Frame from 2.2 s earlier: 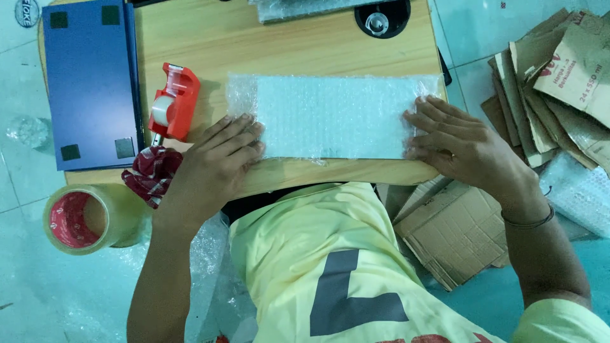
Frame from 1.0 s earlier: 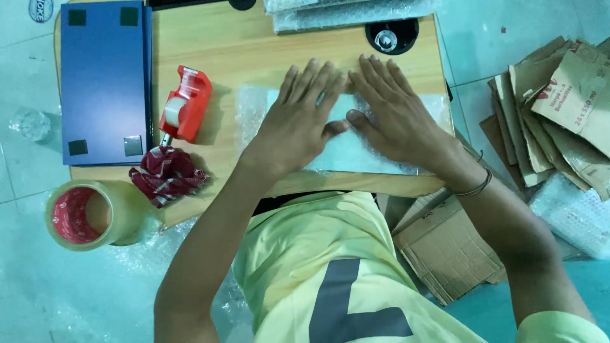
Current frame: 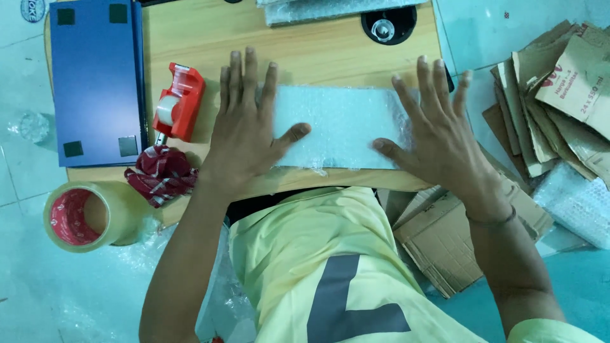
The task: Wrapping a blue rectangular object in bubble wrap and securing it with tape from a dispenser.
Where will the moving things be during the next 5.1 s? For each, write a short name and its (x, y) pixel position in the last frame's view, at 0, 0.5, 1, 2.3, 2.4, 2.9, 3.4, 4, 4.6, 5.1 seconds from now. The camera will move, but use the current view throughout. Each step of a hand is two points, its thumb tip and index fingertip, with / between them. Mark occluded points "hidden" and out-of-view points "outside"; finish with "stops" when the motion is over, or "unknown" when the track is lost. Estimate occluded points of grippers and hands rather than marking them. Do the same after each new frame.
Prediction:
light blue bubble-wrapped rectangular panel: (339, 127) (339, 136) (341, 163) (336, 148) stops
red tape dispenser: (178, 102) (178, 102) (178, 102) (178, 102) (179, 99) (293, 170) (305, 171) (305, 182) (306, 186) (308, 190)
left hand: (312, 130)/(273, 63) (312, 209)/(299, 128) (264, 198)/(287, 170) (197, 123)/(136, 86) (194, 125)/(145, 84) (283, 192)/(283, 162) (293, 189)/(299, 169) (284, 199)/(287, 172) (297, 210)/(285, 174) (297, 208)/(284, 175)
right hand: (377, 145)/(399, 78) (380, 204)/(380, 136) (415, 200)/(388, 174) (386, 186)/(386, 176) (382, 186)/(386, 178) (325, 196)/(327, 151) (326, 198)/(336, 181) (356, 205)/(358, 201) (359, 207)/(364, 199) (355, 210)/(364, 208)

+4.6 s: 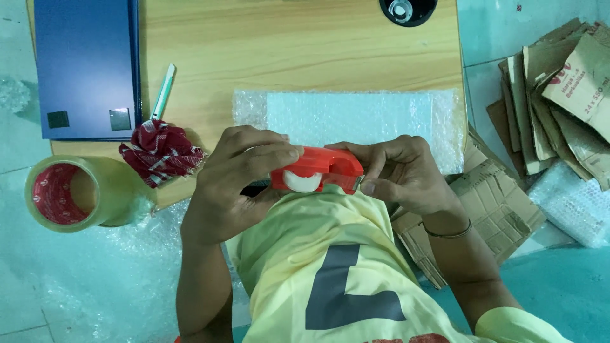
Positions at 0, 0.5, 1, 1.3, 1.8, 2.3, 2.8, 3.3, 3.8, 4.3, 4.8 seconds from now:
red tape dispenser: (316, 170) (317, 173) (307, 164) (261, 133) (202, 89) (213, 84) stops
left hand: (304, 194)/(296, 155) (304, 192)/(295, 157) (291, 184)/(286, 151) (259, 155)/(229, 129) (211, 112)/(172, 78) (254, 134)/(221, 119) (311, 201)/(310, 188) (278, 199)/(284, 195) (301, 190)/(308, 186) (301, 183)/(304, 183) (299, 177)/(302, 181)
right hand: (367, 193)/(373, 185) (364, 197)/(373, 195) (385, 180)/(406, 181) (385, 195)/(372, 181) (358, 185)/(356, 166) (334, 188)/(382, 115) (315, 195)/(346, 142) (315, 210)/(311, 183) (315, 201)/(309, 174) (324, 185)/(307, 174) (310, 176)/(301, 190)

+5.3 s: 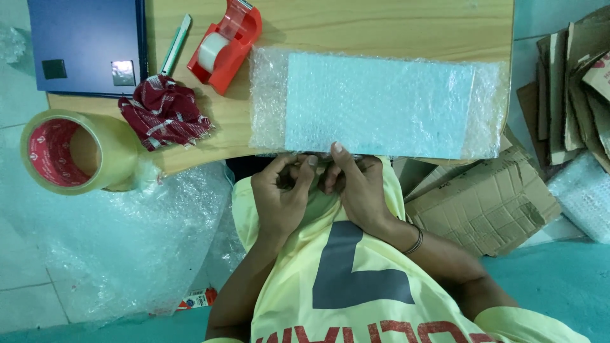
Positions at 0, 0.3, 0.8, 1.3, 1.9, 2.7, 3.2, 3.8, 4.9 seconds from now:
light blue bubble-wrapped rectangular panel: (377, 106) (377, 106) (377, 106) (375, 109) (388, 133) (382, 118) (379, 117) (365, 112) (370, 104)
red tape dispenser: (225, 46) (225, 46) (225, 46) (225, 46) (225, 46) (225, 46) (225, 46) (225, 52) (322, 123)
left hand: (313, 159)/(313, 166) (314, 159)/(313, 168) (312, 161)/(312, 170) (315, 166)/(313, 163) (322, 174)/(316, 178) (314, 139)/(287, 153) (210, 105)/(174, 97) (238, 76)/(197, 27) (310, 151)/(324, 129)
right hand: (339, 148)/(327, 178) (330, 150)/(328, 185) (312, 163)/(321, 193) (351, 154)/(344, 116) (382, 175)/(363, 135) (389, 144)/(364, 114) (359, 149)/(346, 126) (337, 186)/(334, 124) (370, 164)/(377, 158)

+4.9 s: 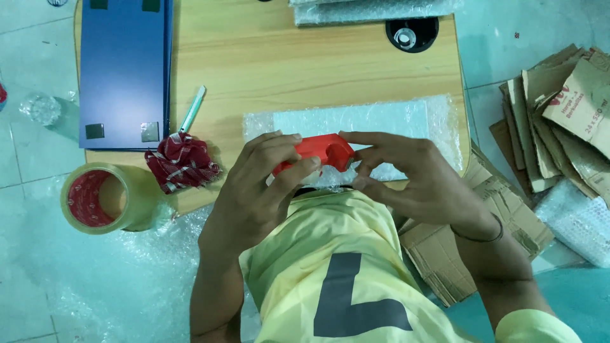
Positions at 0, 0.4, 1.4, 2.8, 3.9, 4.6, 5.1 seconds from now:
red tape dispenser: (315, 157) (319, 165) (321, 176) (242, 106) (234, 88) stops
left hand: (306, 181)/(315, 161) (310, 185)/(314, 167) (301, 196)/(304, 162) (251, 122)/(229, 92) (325, 191)/(337, 180) (330, 186)/(340, 173) (332, 187)/(344, 174)
right hand: (357, 189)/(362, 183) (369, 192)/(373, 183) (364, 195)/(375, 187) (344, 196)/(381, 189) (342, 200)/(379, 198) (348, 200)/(376, 201) (350, 199)/(378, 205)

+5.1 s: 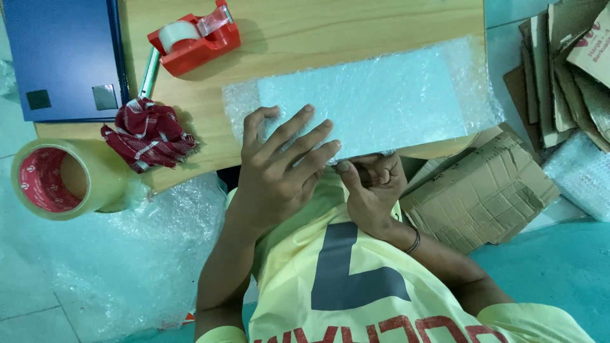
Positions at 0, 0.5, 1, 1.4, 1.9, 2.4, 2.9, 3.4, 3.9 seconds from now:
light blue bubble-wrapped rectangular panel: (360, 106) (383, 124) (404, 133) (362, 121) (352, 111) (350, 101) (346, 104) stops
red tape dispenser: (194, 40) (194, 40) (194, 40) (194, 40) (194, 40) (194, 40) (194, 40) (201, 39) (298, 117)
left hand: (324, 159)/(338, 144) (338, 177)/(348, 166) (344, 188)/(357, 177) (319, 159)/(334, 148) (305, 147)/(323, 129) (306, 153)/(320, 133) (226, 88)/(159, 51) (205, 75)/(161, 17) (287, 146)/(282, 141)
right hand: (346, 169)/(377, 175) (361, 170)/(375, 183) (364, 163)/(375, 169) (363, 177)/(365, 167) (358, 204)/(350, 174) (379, 229)/(367, 193) (395, 214)/(389, 208) (391, 212)/(388, 207) (360, 174)/(380, 121)

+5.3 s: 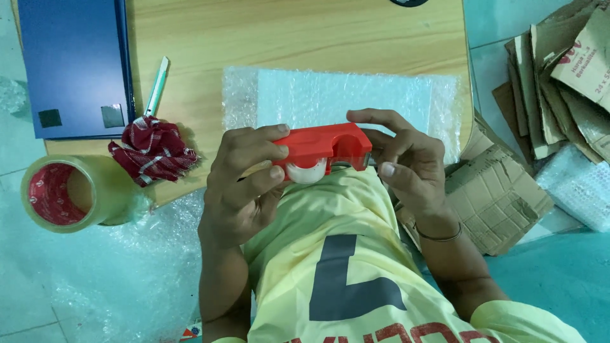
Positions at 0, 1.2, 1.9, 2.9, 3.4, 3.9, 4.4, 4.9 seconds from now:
red tape dispenser: (321, 152) (326, 157) (327, 158) (336, 164) (315, 154) (198, 53) (215, 52) (209, 57)
left hand: (299, 173)/(288, 175) (305, 173)/(297, 170) (304, 174)/(298, 169) (311, 186)/(301, 173) (286, 173)/(262, 152) (200, 70)/(156, 41) (227, 73)/(168, 41) (339, 166)/(354, 140)
right hand: (382, 167)/(382, 171) (382, 155)/(386, 162) (381, 154)/(387, 163) (385, 156)/(392, 168) (409, 162)/(402, 166) (386, 191)/(377, 175) (356, 191)/(351, 169) (357, 186)/(350, 172)

